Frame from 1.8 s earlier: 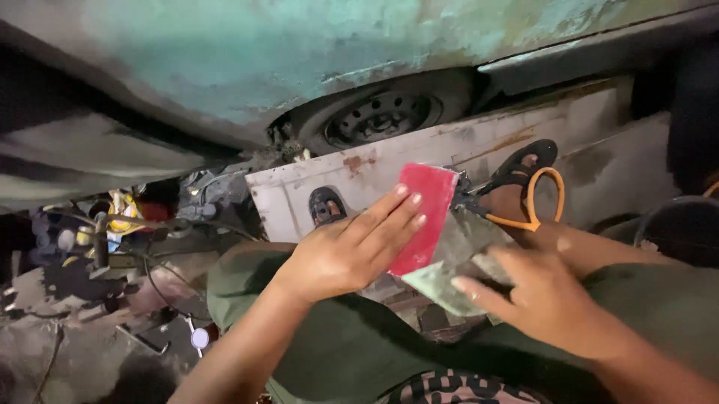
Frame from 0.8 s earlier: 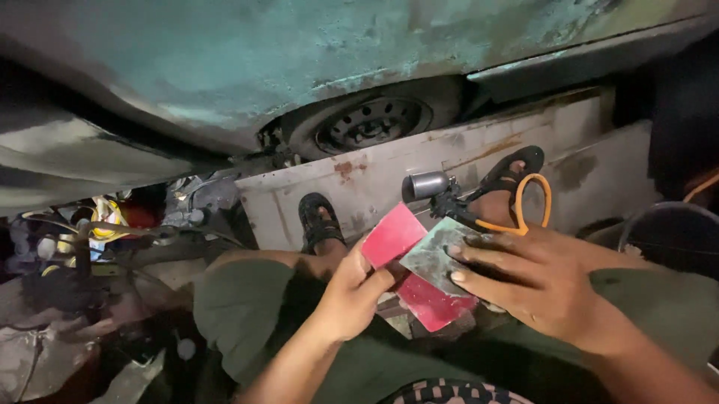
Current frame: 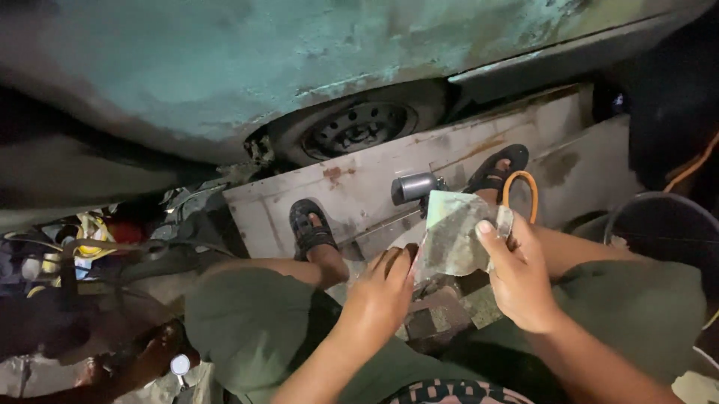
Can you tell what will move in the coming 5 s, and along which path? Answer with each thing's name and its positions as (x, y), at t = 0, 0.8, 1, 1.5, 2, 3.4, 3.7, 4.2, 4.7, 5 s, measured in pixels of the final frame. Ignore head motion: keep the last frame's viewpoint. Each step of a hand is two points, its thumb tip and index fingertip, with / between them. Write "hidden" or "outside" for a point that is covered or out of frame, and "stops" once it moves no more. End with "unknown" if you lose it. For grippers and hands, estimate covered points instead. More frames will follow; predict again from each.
red plastic spreader: (418, 263) (413, 280) (404, 262) (422, 247) (418, 259) (397, 260) (385, 243) (392, 193) (295, 154) (294, 139)
putty-stained metal scraper: (461, 233) (455, 262) (456, 237) (460, 237) (480, 241) (447, 262) (457, 226) (441, 190) (492, 72) outside
left hand: (410, 274)/(411, 251) (397, 273)/(403, 267) (386, 267)/(392, 268) (410, 270)/(415, 250) (407, 262)/(413, 259) (388, 253)/(398, 253) (359, 236)/(369, 233) (373, 230)/(396, 200) (279, 168)/(284, 167) (279, 154)/(288, 153)
right hand: (485, 227)/(484, 243) (476, 291)/(465, 276) (498, 262)/(494, 260) (484, 236)/(478, 232) (508, 256)/(506, 258) (488, 281)/(473, 271) (477, 252)/(469, 241) (468, 175)/(475, 181) (516, 73)/(513, 70) outside

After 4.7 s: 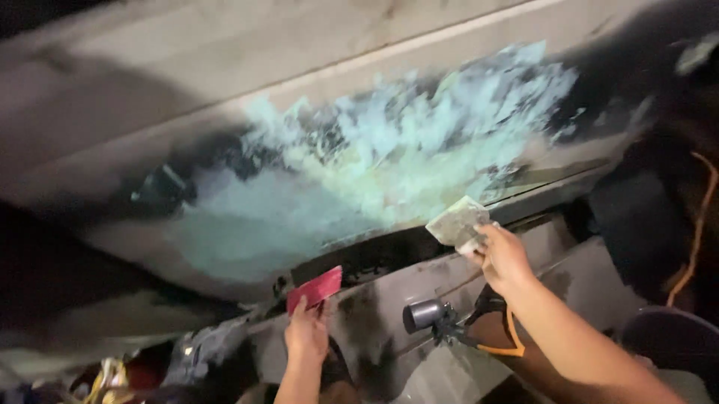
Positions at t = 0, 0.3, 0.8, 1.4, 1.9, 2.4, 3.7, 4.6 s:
red plastic spreader: (315, 290) (315, 277) (337, 285) (390, 197) (384, 143) (377, 115) (354, 245) (352, 256)
putty-stained metal scraper: (460, 224) (475, 152) (497, 166) (528, 171) (495, 267) (499, 240) (434, 185) (468, 198)
left hand: (301, 303)/(305, 301) (302, 291)/(309, 289) (325, 288)/(328, 287) (378, 206)/(381, 205) (364, 149)/(362, 147) (370, 133)/(364, 126) (344, 252)/(347, 243) (345, 263)/(355, 257)
right hand: (476, 225)/(474, 222) (496, 155)/(489, 140) (505, 163)/(514, 160) (548, 183)/(542, 180) (509, 275)/(506, 278) (511, 251)/(510, 251) (451, 188)/(447, 178) (483, 184)/(481, 190)

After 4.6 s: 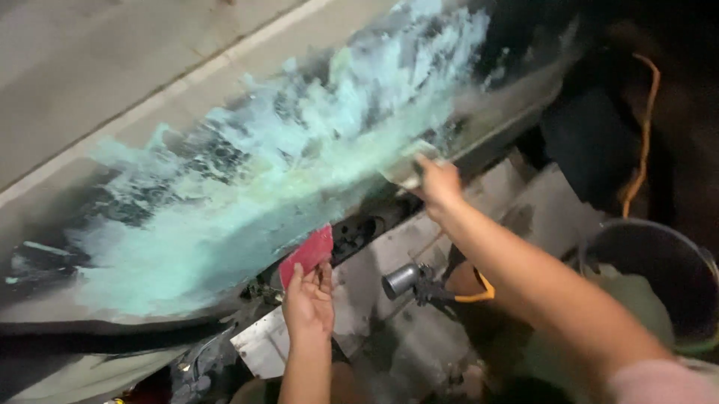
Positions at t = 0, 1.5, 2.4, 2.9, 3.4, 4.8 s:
red plastic spreader: (306, 256) (129, 159) (306, 234) (194, 183) (264, 185) (174, 199)
putty-stained metal scraper: (409, 167) (397, 202) (384, 65) (372, 111) (370, 140) hidden
left hand: (299, 265)/(310, 255) (124, 191)/(142, 172) (298, 238)/(310, 232) (191, 200)/(194, 191) (263, 200)/(274, 184) (164, 218)/(154, 190)
right hand: (420, 151)/(422, 155) (408, 218)/(402, 203) (406, 55)/(399, 44) (391, 135)/(364, 116) (380, 167)/(358, 142) unknown

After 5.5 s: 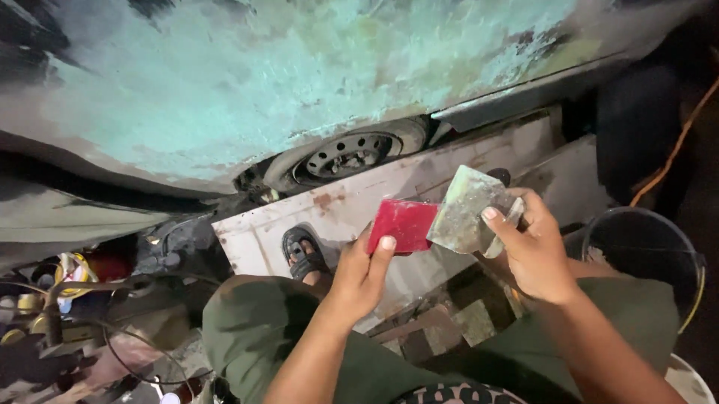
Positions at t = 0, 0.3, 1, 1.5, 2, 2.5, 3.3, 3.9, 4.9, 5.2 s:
red plastic spreader: (406, 227) (400, 238) (400, 236) (408, 243) (409, 246) (407, 250) (416, 251) (420, 271) (425, 254) (435, 262)
putty-stained metal scraper: (472, 213) (456, 221) (517, 228) (491, 244) (481, 248) (459, 258) (489, 248) (466, 264) (492, 250) (492, 252)
left hand: (389, 239)/(398, 226) (400, 249)/(408, 244) (374, 250)/(394, 226) (385, 256)/(406, 235) (390, 257)/(409, 241) (408, 264)/(417, 272) (403, 263)/(422, 257) (428, 281)/(432, 294) (410, 269)/(402, 253) (419, 283)/(415, 260)
right hand: (492, 211)/(502, 195) (477, 223)/(493, 200) (535, 224)/(555, 203) (505, 234)/(520, 215) (493, 238)/(505, 218) (468, 249)/(479, 226) (503, 240)/(514, 216) (483, 257)/(493, 230) (514, 239)/(521, 217) (508, 238)/(517, 219)

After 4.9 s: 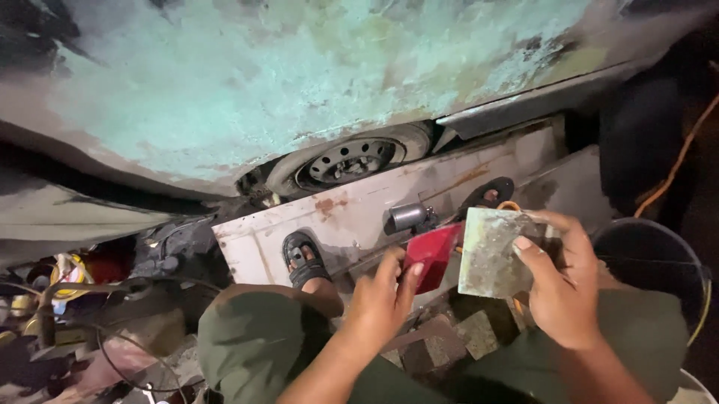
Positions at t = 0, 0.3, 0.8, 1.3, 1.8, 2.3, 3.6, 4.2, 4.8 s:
red plastic spreader: (431, 257) (442, 266) (438, 261) (431, 278) (401, 244) (402, 246) (413, 269) (418, 272) (412, 276)
putty-stained metal scraper: (501, 254) (501, 256) (499, 262) (480, 265) (522, 268) (498, 273) (487, 271) (502, 265) (480, 277)
left hand: (416, 272)/(408, 257) (425, 287)/(421, 264) (416, 273)/(416, 256) (432, 295)/(423, 270) (385, 253)/(379, 246) (401, 258)/(394, 238) (416, 282)/(421, 265) (420, 284)/(421, 270) (422, 285)/(427, 274)
right hand: (523, 242)/(530, 220) (518, 242)/(526, 222) (519, 250)/(529, 232) (495, 252)/(504, 231) (544, 253)/(555, 236) (513, 259)/(522, 241) (498, 257)/(504, 239) (519, 253)/(530, 234) (493, 263)/(498, 243)

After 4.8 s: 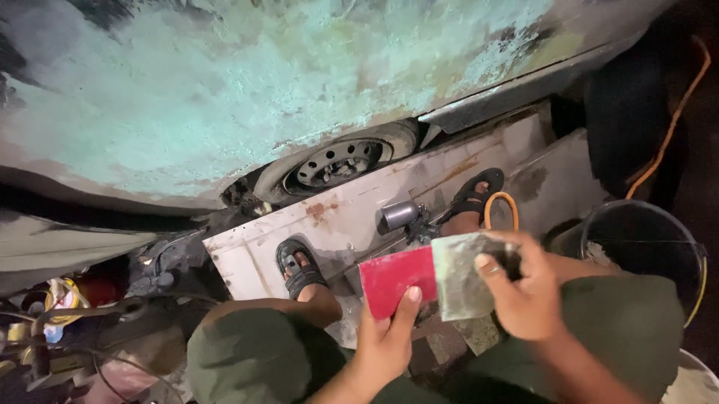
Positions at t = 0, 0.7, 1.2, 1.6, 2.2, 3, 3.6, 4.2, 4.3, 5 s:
red plastic spreader: (401, 281) (398, 290) (433, 300) (436, 311) (434, 308) (426, 294) (412, 275) (414, 278) (413, 278) (422, 270)
putty-stained metal scraper: (472, 275) (455, 276) (490, 256) (468, 265) (474, 265) (487, 275) (471, 271) (468, 274) (464, 277) (445, 304)
left hand: (411, 290)/(417, 277) (421, 298)/(422, 300) (444, 319)/(436, 290) (455, 331)/(440, 296) (447, 318)/(450, 302) (434, 327)/(418, 293) (391, 279)/(405, 245) (381, 274)/(410, 261) (380, 272)/(412, 269) (385, 273)/(415, 260)
right hand: (483, 261)/(488, 240) (470, 261)/(473, 237) (499, 244)/(505, 218) (478, 250)/(485, 224) (498, 251)/(505, 225) (501, 254)/(504, 236) (484, 257)/(489, 235) (483, 267)/(483, 242) (478, 268)/(477, 243) (453, 298)/(451, 271)

